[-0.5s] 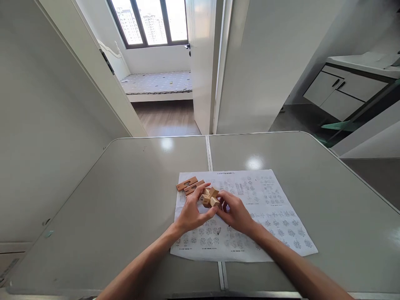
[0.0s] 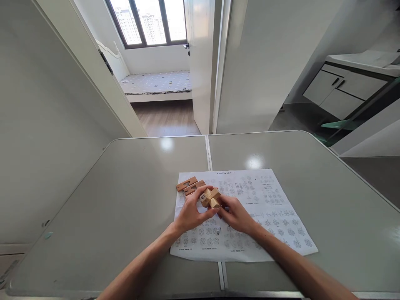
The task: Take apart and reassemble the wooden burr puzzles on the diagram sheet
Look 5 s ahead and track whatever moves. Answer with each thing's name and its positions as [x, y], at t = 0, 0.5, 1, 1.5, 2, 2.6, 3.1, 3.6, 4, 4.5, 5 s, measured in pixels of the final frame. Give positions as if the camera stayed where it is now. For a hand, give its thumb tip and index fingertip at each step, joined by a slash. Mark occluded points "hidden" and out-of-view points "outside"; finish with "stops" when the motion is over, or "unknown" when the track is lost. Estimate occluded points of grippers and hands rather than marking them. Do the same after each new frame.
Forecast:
light notched wooden block with black mark: [205, 199] [205, 199] [205, 199] [207, 198] [206, 197] [206, 192] [210, 195] [209, 196] [210, 194] [205, 190] [203, 188]
light notched wooden block: [212, 199] [212, 199] [210, 200] [212, 200] [212, 200] [212, 196] [214, 198] [213, 199] [214, 198] [215, 200] [218, 194]
left hand: [217, 210]/[214, 188] [218, 208]/[213, 189] [219, 209]/[213, 187] [218, 211]/[217, 190] [219, 211]/[214, 190] [209, 196]/[209, 191] [210, 198]/[210, 194] [209, 199]/[208, 196] [209, 198]/[209, 194] [203, 192]/[203, 190] [202, 188]/[202, 187]
right hand: [213, 207]/[217, 211] [215, 207]/[214, 210] [213, 206]/[215, 210] [212, 207]/[212, 208] [212, 207]/[216, 210] [210, 209]/[214, 189] [210, 209]/[212, 187] [208, 209]/[211, 190] [209, 210]/[212, 189] [209, 209]/[213, 190] [214, 202]/[216, 185]

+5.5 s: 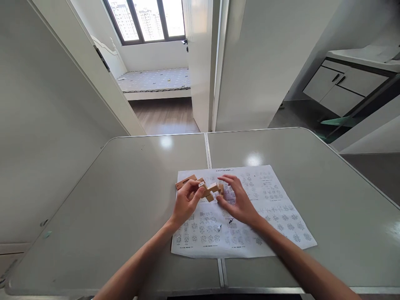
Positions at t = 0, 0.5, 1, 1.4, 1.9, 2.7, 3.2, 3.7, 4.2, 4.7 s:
light notched wooden block with black mark: [203, 187] [204, 194] [204, 195] [206, 196] [207, 193] [206, 202] [208, 203] [207, 202] [207, 202] [213, 189]
light notched wooden block: [221, 190] [220, 190] [220, 190] [220, 190] [220, 190] [220, 190] [220, 190] [217, 194] [214, 202] [219, 190]
light notched wooden block: [211, 192] [216, 194] [212, 204] [214, 205] [214, 203] [229, 189] [231, 187] [224, 195] [218, 204] [223, 192]
left hand: [204, 188]/[203, 188] [211, 196]/[205, 194] [210, 194]/[203, 198] [211, 196]/[208, 194] [209, 193]/[210, 193] [210, 194]/[208, 189] [211, 195]/[211, 190] [202, 188]/[206, 186] [193, 182]/[194, 177] [203, 192]/[199, 178]
right hand: [218, 196]/[217, 180] [217, 198]/[217, 196] [212, 207]/[214, 209] [214, 207]/[215, 211] [213, 207]/[214, 207] [231, 180]/[232, 187] [224, 184]/[225, 185] [216, 196]/[212, 187] [208, 210]/[204, 190] [213, 195]/[215, 179]

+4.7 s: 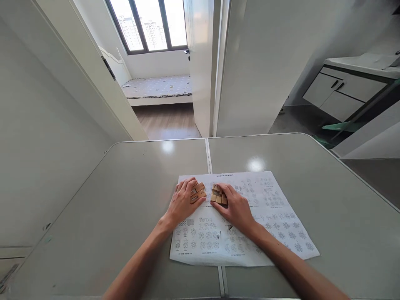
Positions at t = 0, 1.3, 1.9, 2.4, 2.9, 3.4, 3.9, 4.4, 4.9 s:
light notched wooden block with black mark: [214, 195] [204, 193] [203, 192] [195, 187] [194, 186] [199, 187] stops
light notched wooden block: [219, 197] [207, 190] [208, 190] [199, 184] [198, 183] stops
light notched wooden block: [224, 198] [210, 187] [211, 189] [204, 182] [201, 180] stops
flat brown slotted wooden slat: [193, 184] [180, 190] [178, 190] [172, 190] [180, 182] [178, 185] [179, 183] stops
flat brown slat with side notch: [198, 188] hidden hidden hidden [183, 190] [187, 193] stops
flat brown slotted wooden slat: [199, 196] hidden hidden hidden [188, 194] [187, 200] stops
left hand: [204, 198]/[199, 183] [208, 202]/[211, 187] [206, 197]/[210, 186] [200, 190]/[200, 177] [188, 182]/[184, 174] [172, 174]/[173, 175] [176, 177]/[176, 177] [178, 178]/[178, 179] [180, 179]/[180, 178]
right hand: [214, 200]/[215, 185] [219, 202]/[208, 188] [217, 202]/[210, 187] [217, 202]/[211, 187] [217, 202]/[210, 188] [218, 199]/[212, 197] [218, 201]/[213, 202] stops

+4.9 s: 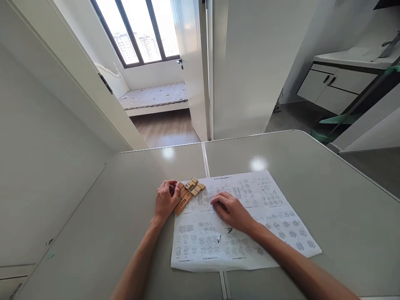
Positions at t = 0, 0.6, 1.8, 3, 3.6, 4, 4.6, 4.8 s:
flat brown slotted wooden slat: [178, 187] [181, 190] [177, 184] [185, 186] [184, 193] [182, 199] [191, 205] [197, 210]
flat brown slat with side notch: [182, 195] [182, 195] [182, 195] [182, 195] [182, 195] [189, 199] [198, 209] [204, 211]
flat brown slotted wooden slat: [183, 203] [183, 203] [183, 203] [183, 203] [183, 203] [190, 204] [201, 216] [207, 219]
left hand: [178, 185]/[178, 185] [182, 188]/[178, 194] [178, 185]/[178, 187] [181, 187]/[181, 184] [180, 192]/[184, 192] [195, 204]/[182, 202] [204, 220]/[194, 208] [212, 225]/[202, 210]

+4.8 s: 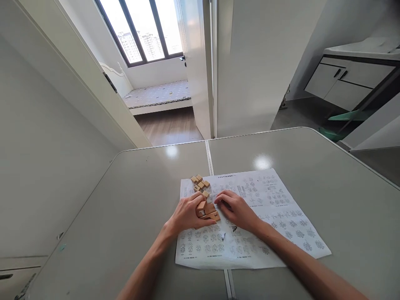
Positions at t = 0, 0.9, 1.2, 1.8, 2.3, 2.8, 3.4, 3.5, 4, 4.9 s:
flat brown slotted wooden slat: [201, 208] [195, 193] [200, 193] [203, 196] [203, 196] [203, 197] [205, 206] [206, 202] stops
flat brown slotted wooden slat: [211, 217] [208, 220] [209, 219] [209, 220] [208, 219] [209, 222] [214, 209] [216, 203] [215, 198] [217, 192]
left hand: [216, 222]/[205, 208] [195, 189]/[195, 197] [194, 188]/[201, 193] [200, 191]/[203, 196] [201, 192]/[203, 196] [203, 194]/[204, 195] [211, 206]/[209, 201] [210, 205]/[209, 202] [213, 207]/[206, 204] [208, 203]/[206, 195]
right hand: [220, 202]/[216, 207] [214, 224]/[211, 216] [215, 224]/[214, 215] [214, 225]/[214, 217] [212, 224]/[212, 215] [213, 226]/[211, 222] [217, 214]/[213, 210] [219, 207]/[215, 206] [222, 197]/[216, 201] [225, 189]/[218, 191]

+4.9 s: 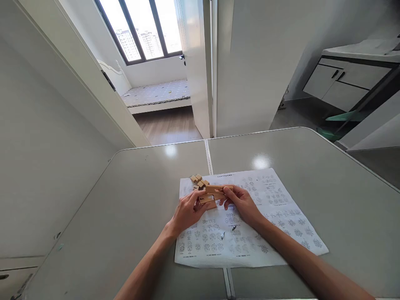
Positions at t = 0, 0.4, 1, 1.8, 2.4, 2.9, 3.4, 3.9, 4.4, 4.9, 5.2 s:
flat brown slotted wooden slat: [217, 192] [220, 181] [217, 182] [216, 187] [215, 189] [216, 191] [216, 192] stops
right hand: [225, 189]/[218, 191] [228, 185]/[220, 183] [221, 191]/[214, 182] [221, 197]/[214, 183] [217, 200]/[210, 186] [222, 197]/[210, 185] [220, 202]/[212, 184] [221, 204]/[210, 188] [220, 206]/[210, 187] stops

